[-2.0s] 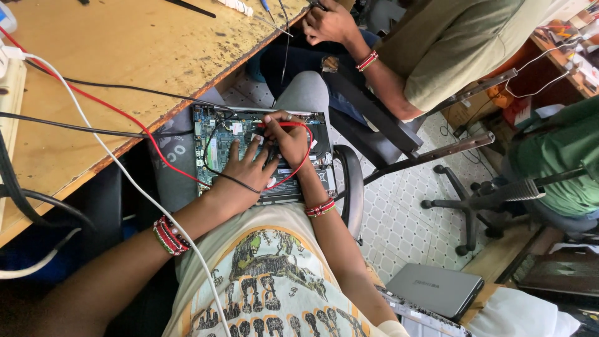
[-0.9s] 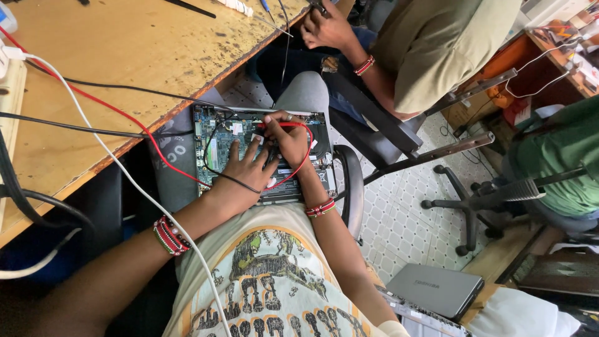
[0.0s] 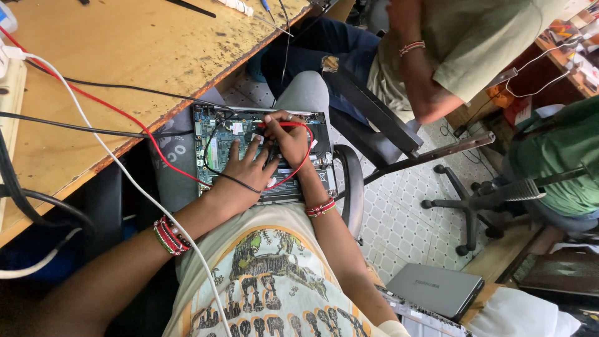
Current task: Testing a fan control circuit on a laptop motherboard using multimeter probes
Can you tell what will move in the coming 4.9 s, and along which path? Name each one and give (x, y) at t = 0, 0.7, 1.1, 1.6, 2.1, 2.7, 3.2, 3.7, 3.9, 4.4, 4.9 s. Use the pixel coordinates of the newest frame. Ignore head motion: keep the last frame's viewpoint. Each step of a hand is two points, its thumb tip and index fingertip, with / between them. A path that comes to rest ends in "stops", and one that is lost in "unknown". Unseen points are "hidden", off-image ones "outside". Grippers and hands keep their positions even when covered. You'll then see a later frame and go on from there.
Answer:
red multimeter probe: (273, 124) (274, 125) (274, 124) (274, 124) (273, 126) (280, 122) (285, 125) (277, 119) (279, 118) (285, 123) (287, 126)
black multimeter probe: (270, 155) (270, 155) (270, 155) (271, 154) (271, 155) (267, 144) (271, 153) (267, 142) (268, 139) (268, 145) (268, 147)
left hand: (269, 176)/(278, 158) (270, 176)/(277, 159) (270, 176)/(277, 158) (269, 176)/(278, 157) (269, 176)/(278, 159) (275, 164)/(275, 150) (274, 162)/(271, 156) (272, 156)/(272, 156) (274, 155)/(275, 152) (271, 150)/(278, 146) (252, 167)/(276, 159)
right hand: (266, 117)/(263, 120) (266, 117)/(263, 120) (265, 117)/(262, 120) (266, 117)/(263, 120) (265, 118)/(262, 121) (269, 113)/(266, 108) (284, 126)/(331, 96) (273, 111)/(260, 111) (277, 107)/(262, 107) (273, 113)/(280, 117) (267, 120)/(265, 121)

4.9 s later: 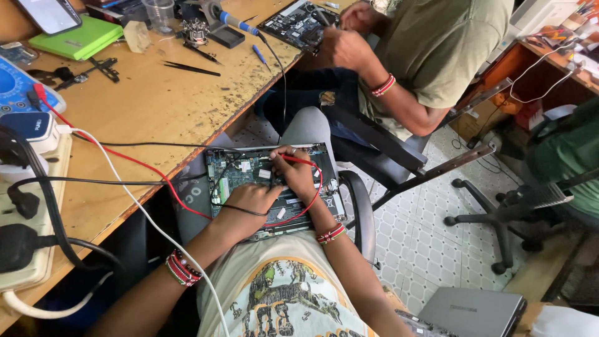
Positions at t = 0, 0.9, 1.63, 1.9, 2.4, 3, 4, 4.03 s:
red multimeter probe: (289, 158) (293, 157) (304, 155) (301, 156) (294, 160) stops
black multimeter probe: (272, 179) (272, 183) (239, 163) (243, 167) (245, 173) stops
left hand: (260, 198)/(281, 189) (271, 204)/(280, 194) (233, 177)/(249, 170) (234, 183)/(248, 176) (243, 193)/(252, 181) (243, 194)/(250, 183) (238, 189)/(250, 187) (238, 189)/(250, 187)
right hand: (270, 155)/(270, 156) (279, 153)/(274, 150) (292, 149)/(289, 144) (288, 149)/(290, 148) (279, 153)/(281, 152) stops

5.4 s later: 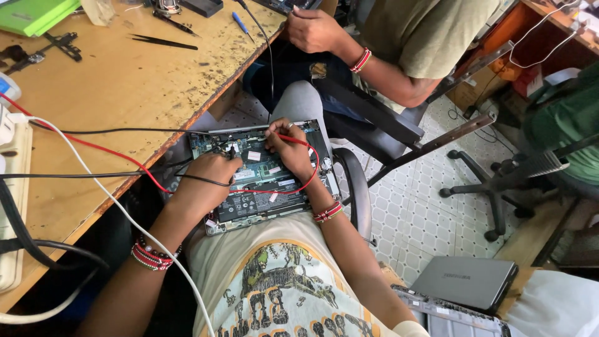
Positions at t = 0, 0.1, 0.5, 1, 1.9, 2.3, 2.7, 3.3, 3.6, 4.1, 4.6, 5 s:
black multimeter probe: (231, 154) (231, 154) (231, 155) (231, 155) (232, 155) (232, 155) (232, 155) (244, 162) stops
left hand: (229, 176)/(236, 169) (230, 177)/(236, 170) (231, 178)/(238, 169) (231, 178)/(238, 168) (231, 179)/(237, 170) (231, 178)/(238, 169) (232, 177)/(238, 167) (263, 180)/(259, 168) (253, 185)/(251, 173) stops

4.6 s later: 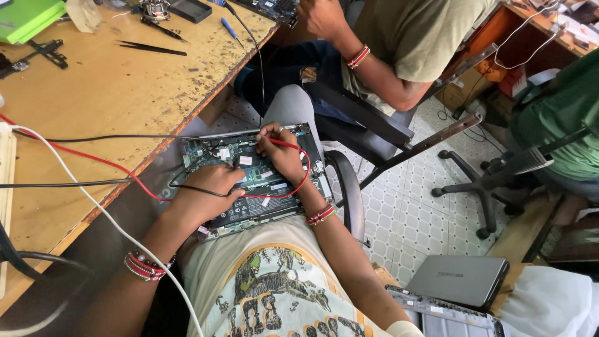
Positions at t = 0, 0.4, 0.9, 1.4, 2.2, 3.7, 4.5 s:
left hand: (241, 192)/(242, 177) (242, 192)/(243, 177) (241, 192)/(242, 176) (241, 192)/(242, 178) (240, 191)/(242, 175) (243, 186)/(248, 177) (252, 175)/(253, 172)

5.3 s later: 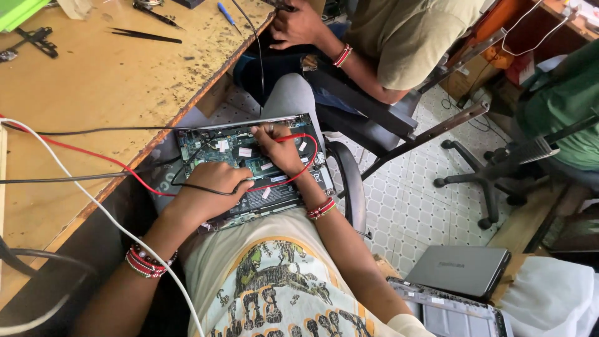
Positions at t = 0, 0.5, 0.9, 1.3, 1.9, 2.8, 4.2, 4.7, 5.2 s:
left hand: (248, 181)/(249, 178) (260, 178)/(271, 175) (245, 154)/(229, 181) (259, 177)/(243, 191) (254, 182)/(249, 186) (253, 181)/(254, 179) stops
right hand: (251, 127)/(260, 145) (256, 123)/(270, 146) (262, 123)/(273, 145) (258, 126)/(266, 144) stops

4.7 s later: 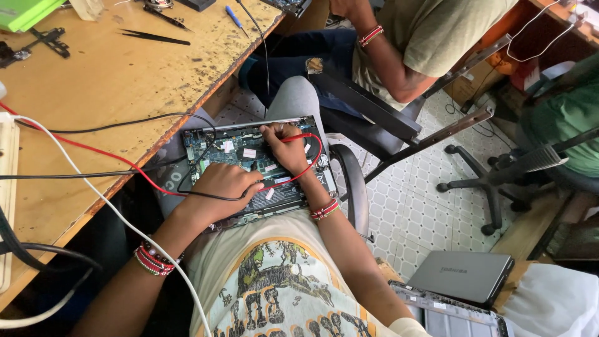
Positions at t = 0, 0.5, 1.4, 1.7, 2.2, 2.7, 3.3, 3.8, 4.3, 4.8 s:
right hand: (262, 127)/(268, 144) (262, 127)/(269, 144) (262, 127)/(269, 144) (262, 127)/(268, 144) (262, 127)/(269, 144) (263, 128)/(268, 144) (263, 128)/(268, 144) (256, 134)/(254, 144) stops

